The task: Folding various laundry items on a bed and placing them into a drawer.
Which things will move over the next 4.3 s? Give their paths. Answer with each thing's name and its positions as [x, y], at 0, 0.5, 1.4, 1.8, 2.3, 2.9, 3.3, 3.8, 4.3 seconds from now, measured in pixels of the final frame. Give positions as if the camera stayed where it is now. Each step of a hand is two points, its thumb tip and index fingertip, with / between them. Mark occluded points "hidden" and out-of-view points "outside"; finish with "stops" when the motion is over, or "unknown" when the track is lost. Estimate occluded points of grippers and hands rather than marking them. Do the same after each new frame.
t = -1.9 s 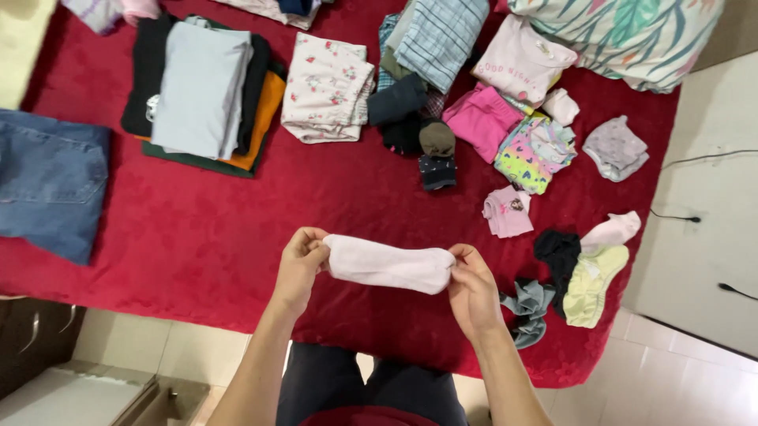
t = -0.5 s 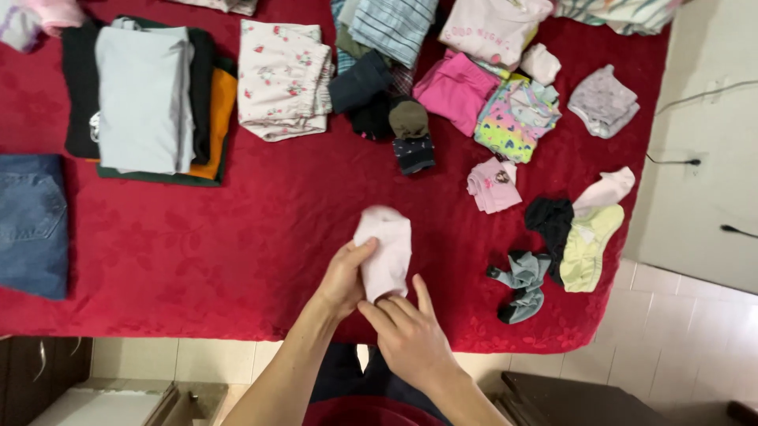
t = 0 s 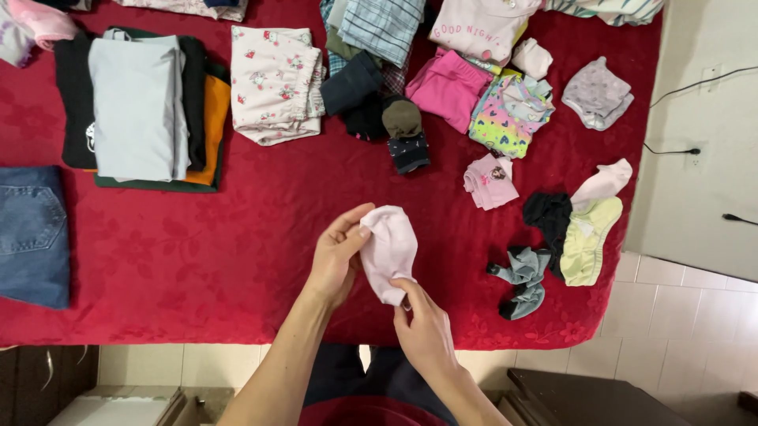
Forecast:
pale pink ankle sock: [388, 252] [394, 251] [521, 237] [605, 106] [590, 86] stops
small pinkish-white sock bundle: [532, 58] [532, 58] [532, 58] [532, 58] [529, 51] [577, 123] [568, 182] [550, 273] [568, 310]
left hand: [365, 227]/[372, 208] [354, 244]/[349, 242] [507, 237]/[504, 230] [516, 182]/[521, 155] [508, 213]/[503, 177] [542, 177]/[530, 167] [570, 191]/[568, 186] [553, 256]/[564, 254] [551, 287]/[570, 281]
right hand: [400, 305]/[396, 277] [437, 277]/[440, 269] [572, 239]/[568, 219] [623, 131]/[639, 107] [521, 54]/[542, 32] [580, 135]/[598, 123] [581, 197]/[593, 182] [577, 248]/[570, 238] [615, 300]/[616, 270]

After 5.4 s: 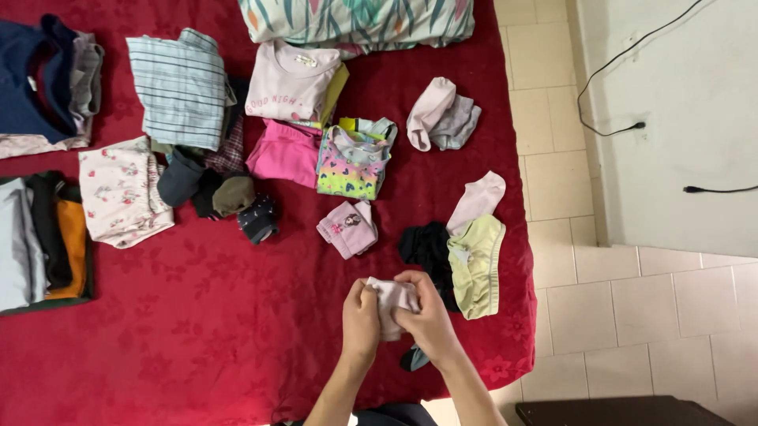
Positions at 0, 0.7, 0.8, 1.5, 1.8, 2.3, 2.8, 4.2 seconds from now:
pale pink ankle sock: [429, 110] [429, 110] [429, 110] [429, 110] [429, 110] [429, 110] [429, 110] [328, 314]
pale pink ankle sock: [477, 199] [477, 199] [477, 199] [477, 199] [477, 199] [477, 199] [463, 181] [355, 343]
small pinkish-white sock bundle: [392, 304] [377, 268] [378, 267] [355, 284] [335, 288] [374, 272] [365, 116] [346, 115]
left hand: [368, 285]/[382, 291] [373, 281]/[361, 281] [370, 279]/[363, 283] [354, 293]/[344, 295] [338, 302]/[331, 308] [369, 285]/[361, 277] [358, 136]/[349, 126] [251, 308]/[280, 299]
right hand: [396, 311]/[398, 279] [392, 285]/[397, 280] [391, 285]/[392, 277] [370, 298]/[363, 278] [361, 310]/[357, 290] [486, 209]/[508, 198] [468, 187]/[473, 175] [358, 327]/[363, 270]

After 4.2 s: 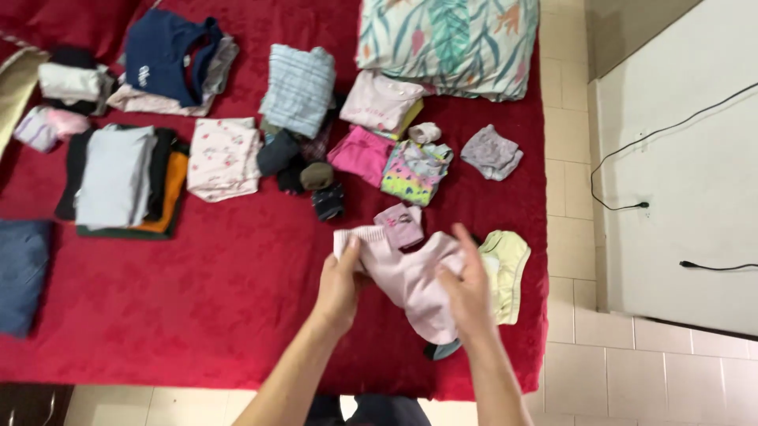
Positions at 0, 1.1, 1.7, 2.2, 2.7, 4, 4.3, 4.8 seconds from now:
pale pink ankle sock: [397, 270] [283, 278] [277, 275] [293, 285] [286, 272] [340, 304] [305, 319] [291, 311]
pale pink ankle sock: [436, 278] [282, 287] [282, 289] [287, 330] [278, 281] [330, 304] [293, 320] [282, 314]
left hand: [355, 239]/[373, 240] [256, 310]/[257, 302] [251, 294]/[248, 295] [244, 281]/[244, 279] [238, 263]/[254, 263] [281, 325]/[283, 292] [287, 314]/[292, 277] [243, 260]/[227, 260]
right hand: [438, 268]/[450, 226] [277, 301]/[291, 283] [270, 327]/[241, 298] [307, 315]/[312, 297] [266, 320]/[264, 276] [363, 286]/[360, 260] [319, 299]/[320, 278] [288, 345]/[293, 327]

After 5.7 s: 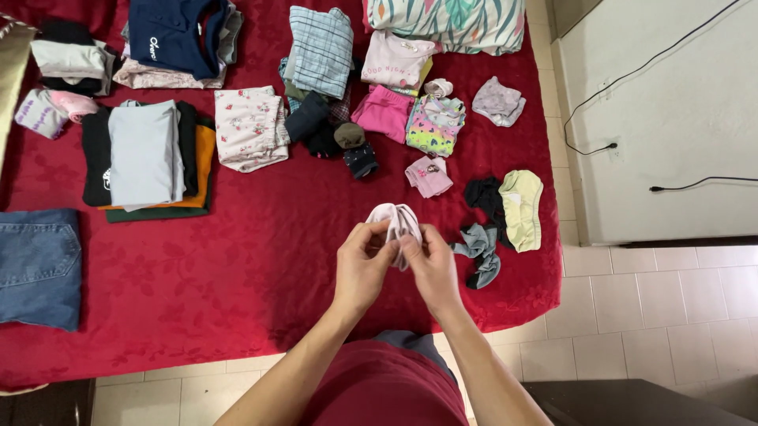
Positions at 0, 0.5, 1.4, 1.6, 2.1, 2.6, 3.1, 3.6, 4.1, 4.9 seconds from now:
pale pink ankle sock: [387, 227] [404, 235] [412, 273] [409, 300] [422, 256] [434, 237] [481, 232] [492, 192] [440, 82] [435, 79]
pale pink ankle sock: [405, 227] [411, 233] [417, 272] [413, 299] [426, 255] [438, 236] [484, 233] [493, 192] [441, 82] [435, 79]
left hand: [396, 241]/[394, 222] [383, 241]/[387, 236] [393, 230]/[393, 233] [408, 233]/[410, 238] [425, 273]/[419, 244] [441, 243]/[430, 236] [474, 236]/[464, 231] [471, 179]/[465, 181] [448, 142]/[444, 142] [490, 207]/[486, 205]
right hand: [407, 235]/[400, 233] [419, 238]/[411, 219] [433, 254]/[426, 248] [433, 274]/[409, 264] [435, 281]/[425, 248] [444, 257]/[454, 244] [537, 228]/[540, 221] [508, 192]/[500, 188] [456, 125]/[456, 119] [540, 217]/[539, 213]

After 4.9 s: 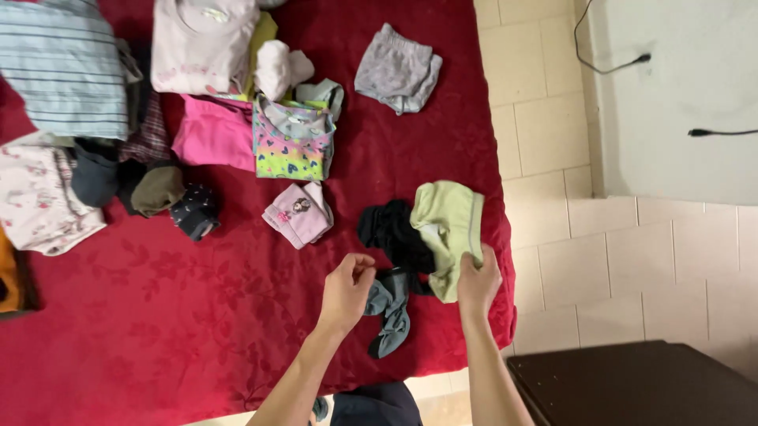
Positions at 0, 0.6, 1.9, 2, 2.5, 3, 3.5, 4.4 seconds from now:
pale yellow underwear: [449, 237] [322, 311] outside outside outside outside outside outside
left hand: [370, 268]/[369, 262] [305, 347]/[327, 335] outside outside outside outside outside outside
right hand: [461, 256]/[465, 246] [345, 349]/[338, 310] outside outside outside outside outside/[145, 402] outside

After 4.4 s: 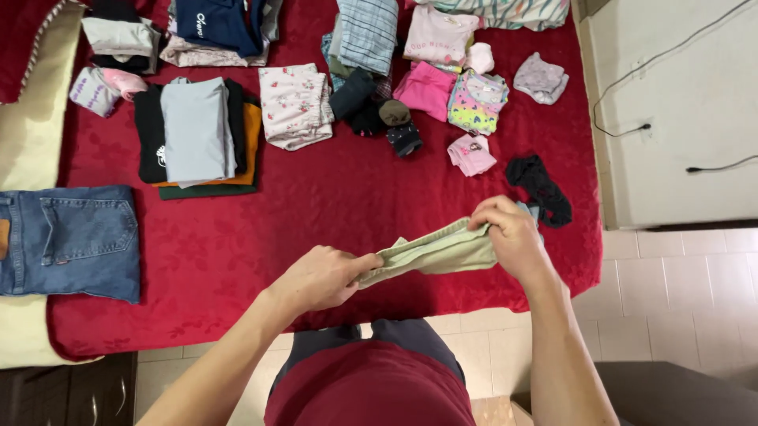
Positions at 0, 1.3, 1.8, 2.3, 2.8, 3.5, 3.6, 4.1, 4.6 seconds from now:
pale yellow underwear: [432, 251] [335, 237] [347, 284] [358, 249] [368, 229] [359, 228] [356, 215] [360, 222] [346, 226]
left hand: [356, 282]/[376, 262] [336, 244]/[341, 228] [351, 260]/[359, 249] [315, 241]/[329, 232] [301, 236]/[314, 227] [307, 226]/[299, 208] [309, 223]/[304, 206] [351, 251]/[352, 239] [371, 250]/[372, 227]
right hand: [494, 231]/[475, 228] [445, 249]/[446, 214] [396, 272]/[388, 261] [428, 263]/[408, 259] [432, 241]/[431, 230] [408, 213]/[415, 197] [401, 213]/[406, 195] [398, 232]/[404, 224] [364, 221]/[367, 206]

